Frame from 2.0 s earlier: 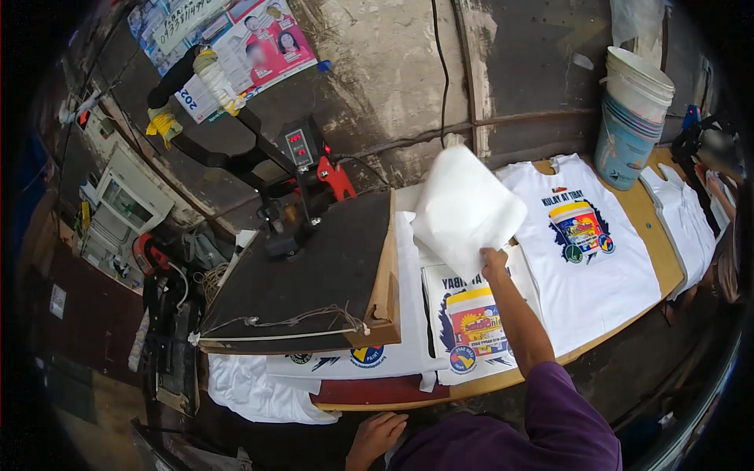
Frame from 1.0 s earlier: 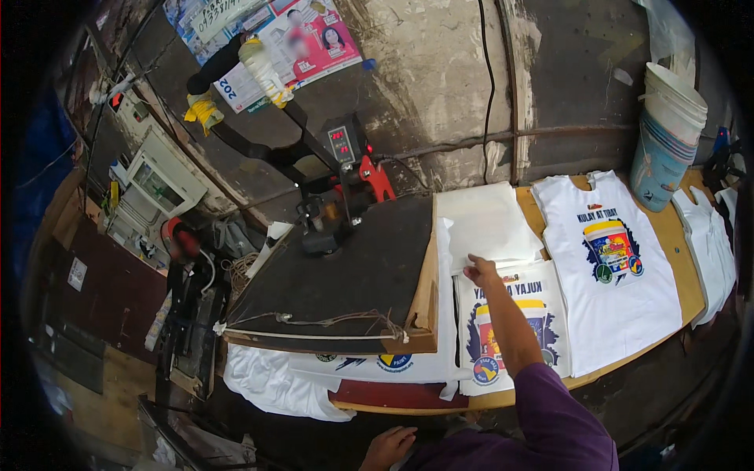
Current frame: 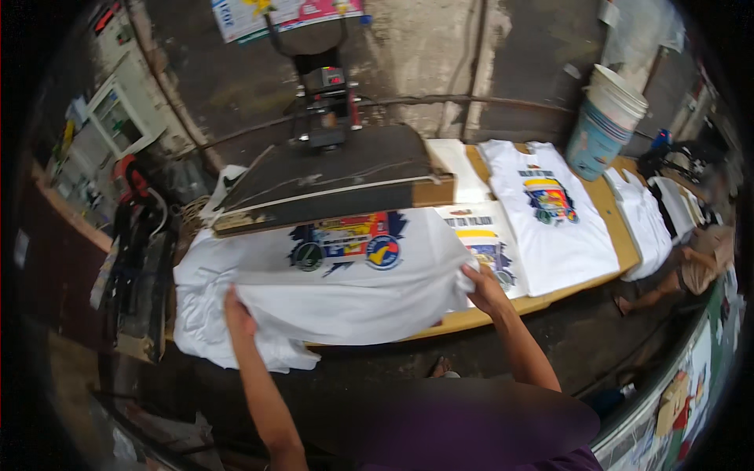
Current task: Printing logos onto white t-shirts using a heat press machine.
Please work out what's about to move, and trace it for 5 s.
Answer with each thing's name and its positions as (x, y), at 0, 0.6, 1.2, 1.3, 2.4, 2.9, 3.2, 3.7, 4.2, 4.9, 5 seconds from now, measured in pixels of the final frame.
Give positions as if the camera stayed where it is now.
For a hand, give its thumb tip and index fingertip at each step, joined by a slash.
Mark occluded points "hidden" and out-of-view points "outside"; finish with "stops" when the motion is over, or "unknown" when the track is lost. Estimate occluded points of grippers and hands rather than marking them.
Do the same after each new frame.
white t-shirt with colorful logo: (348, 268) (577, 274) (586, 180) (592, 173) (559, 213) (561, 220) (561, 218) (552, 217) stops
left hand: (230, 288)/(241, 278) (447, 279)/(412, 244) (542, 126)/(520, 105) (547, 129)/(524, 106) (506, 264)/(503, 256) (512, 297)/(509, 276) (516, 302)/(511, 281) (475, 386)/(462, 372) (437, 414)/(424, 403) (279, 343)/(277, 339) (256, 325)/(252, 319)
right hand: (464, 267)/(455, 260) (678, 228)/(683, 217) (640, 142)/(637, 131) (644, 143)/(642, 131) (607, 241)/(605, 233) (607, 267)/(605, 252) (600, 269)/(601, 255) (525, 310)/(526, 289) (536, 295)/(533, 286) (481, 319)/(477, 301) (462, 336)/(455, 318)

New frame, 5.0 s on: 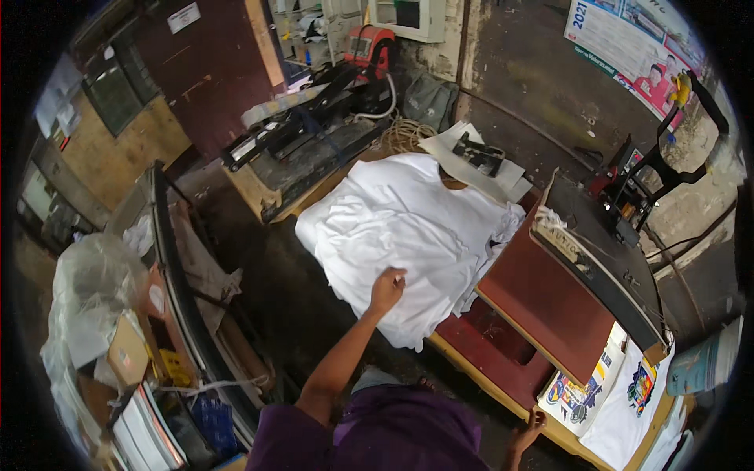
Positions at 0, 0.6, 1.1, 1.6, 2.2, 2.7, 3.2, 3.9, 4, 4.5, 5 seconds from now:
plain white t-shirt: (403, 241) (402, 241) (422, 310) (466, 425) (481, 434) (478, 415) (474, 409) (464, 434) (474, 436) (505, 431) (525, 380)
left hand: (403, 281)/(405, 273) (386, 199)/(384, 202) (421, 348)/(427, 344) (480, 422)/(490, 412) (485, 404)/(488, 396) (475, 403)/(480, 396) (480, 374)/(490, 371) (464, 404)/(473, 401) (454, 376)/(464, 375) (452, 373)/(477, 369) (457, 272)/(459, 270)
right hand: (522, 428)/(533, 412) (445, 399)/(447, 394) (454, 338)/(451, 333) (477, 436)/(483, 426) (531, 451)/(538, 443) (505, 430)/(509, 424) (499, 424)/(504, 420) (493, 447)/(499, 445) (513, 459)/(517, 458) (552, 469)/(559, 464) (615, 418)/(619, 410)

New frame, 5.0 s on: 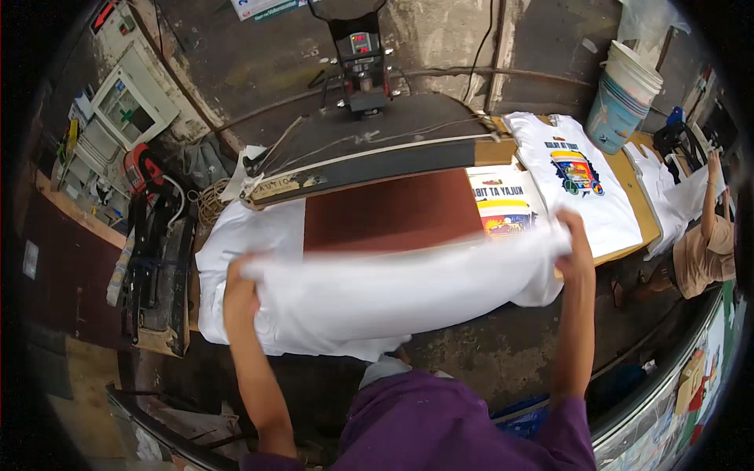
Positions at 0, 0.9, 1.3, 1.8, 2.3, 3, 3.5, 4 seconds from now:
plain white t-shirt: (401, 292) (410, 315) (412, 308) (406, 253) (392, 236) (399, 261) (394, 237) (413, 248)
left hand: (268, 273)/(272, 269) (277, 315)/(273, 297) (285, 333)/(263, 294) (256, 246)/(248, 212) (270, 195)/(272, 186) (276, 233)/(283, 226) (296, 244)/(296, 228) (314, 218)/(320, 208)
right hand: (545, 231)/(542, 220) (536, 273)/(535, 263) (549, 285)/(549, 252) (532, 184)/(524, 152) (489, 138)/(487, 129) (470, 175)/(467, 168) (489, 205)/(489, 190) (487, 215)/(481, 214)

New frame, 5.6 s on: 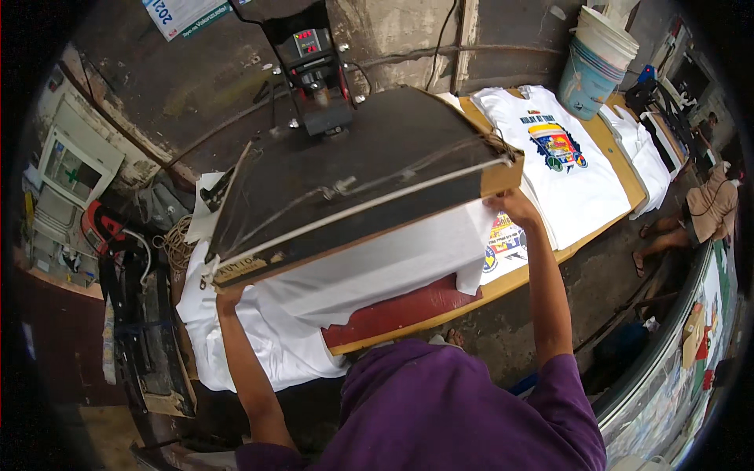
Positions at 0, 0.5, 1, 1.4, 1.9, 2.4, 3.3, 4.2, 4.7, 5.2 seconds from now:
plain white t-shirt: (377, 268) (388, 291) (380, 274) (373, 268) (394, 262) (384, 298) stops
transfer sheet with mirrored logo: (504, 239) (504, 239) (504, 239) (504, 239) (504, 239) (491, 227) (490, 224) (548, 323) (504, 410) (384, 284)
left hand: (249, 275)/(235, 252) (257, 175)/(272, 164) (272, 265)/(267, 248) (273, 292)/(268, 263) (266, 309)/(253, 284) (268, 353)/(265, 346) (461, 297)/(465, 273) (504, 347)/(500, 322) (382, 411)/(396, 370) (320, 333)/(307, 312)
right hand: (486, 204)/(484, 184) (496, 203)/(500, 185) (499, 191)/(497, 183) (488, 204)/(481, 191) (488, 215)/(485, 181) (505, 282)/(507, 264) (509, 277)/(508, 271) (605, 330)/(614, 310) (642, 347)/(623, 328) (483, 290)/(480, 268)

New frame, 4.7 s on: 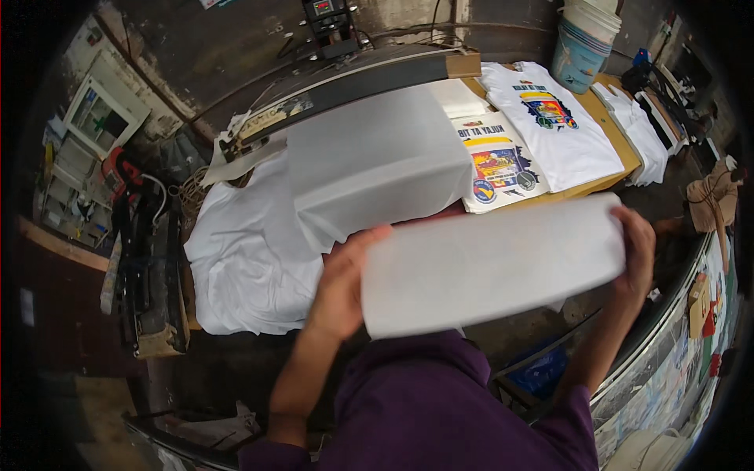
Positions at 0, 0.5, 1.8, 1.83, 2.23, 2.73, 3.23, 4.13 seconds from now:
transfer sheet with mirrored logo: (495, 266) (383, 174) (372, 144) (372, 144) (371, 143) (373, 146) (373, 152) (374, 164)
heat press upper platen with lever handle: (348, 80) (348, 80) (348, 80) (348, 80) (348, 80) (348, 80) (348, 80) (351, 96)
left hand: (367, 255)/(385, 230) (322, 224)/(313, 207) (377, 209)/(366, 174) (376, 210)/(366, 175) (376, 213)/(366, 178) (341, 227)/(322, 195) unknown
right hand: (634, 221)/(611, 211) (473, 189)/(470, 171) (413, 191)/(411, 160) (413, 191)/(411, 160) (413, 195)/(413, 164) (436, 189)/(440, 156) unknown

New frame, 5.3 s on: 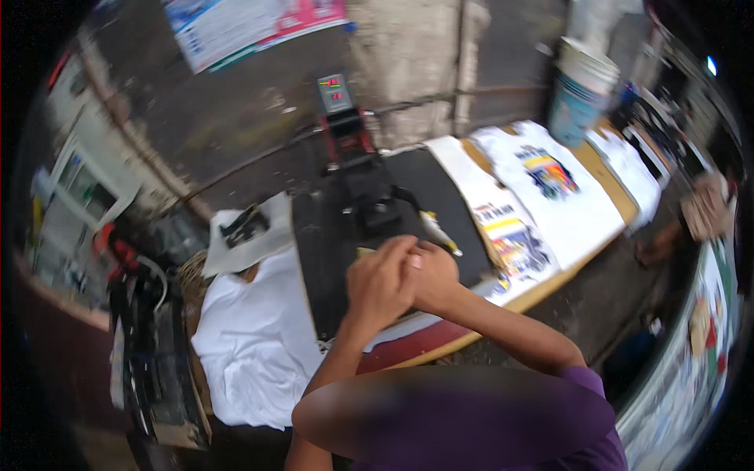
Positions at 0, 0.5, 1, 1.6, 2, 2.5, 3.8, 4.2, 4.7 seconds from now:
heat press upper platen with lever handle: (383, 241) (393, 230) stops
left hand: (414, 257)/(412, 238) (407, 247)/(400, 238) (369, 248)/(365, 240) (344, 246)/(340, 245) (339, 248)/(335, 249) unknown
right hand: (394, 276)/(396, 265) (482, 319)/(484, 298) (516, 303)/(513, 280) (510, 295)/(499, 276) (505, 293)/(493, 274) (506, 293)/(494, 275) (515, 289)/(512, 269) (605, 338)/(609, 333) (627, 395)/(642, 397)

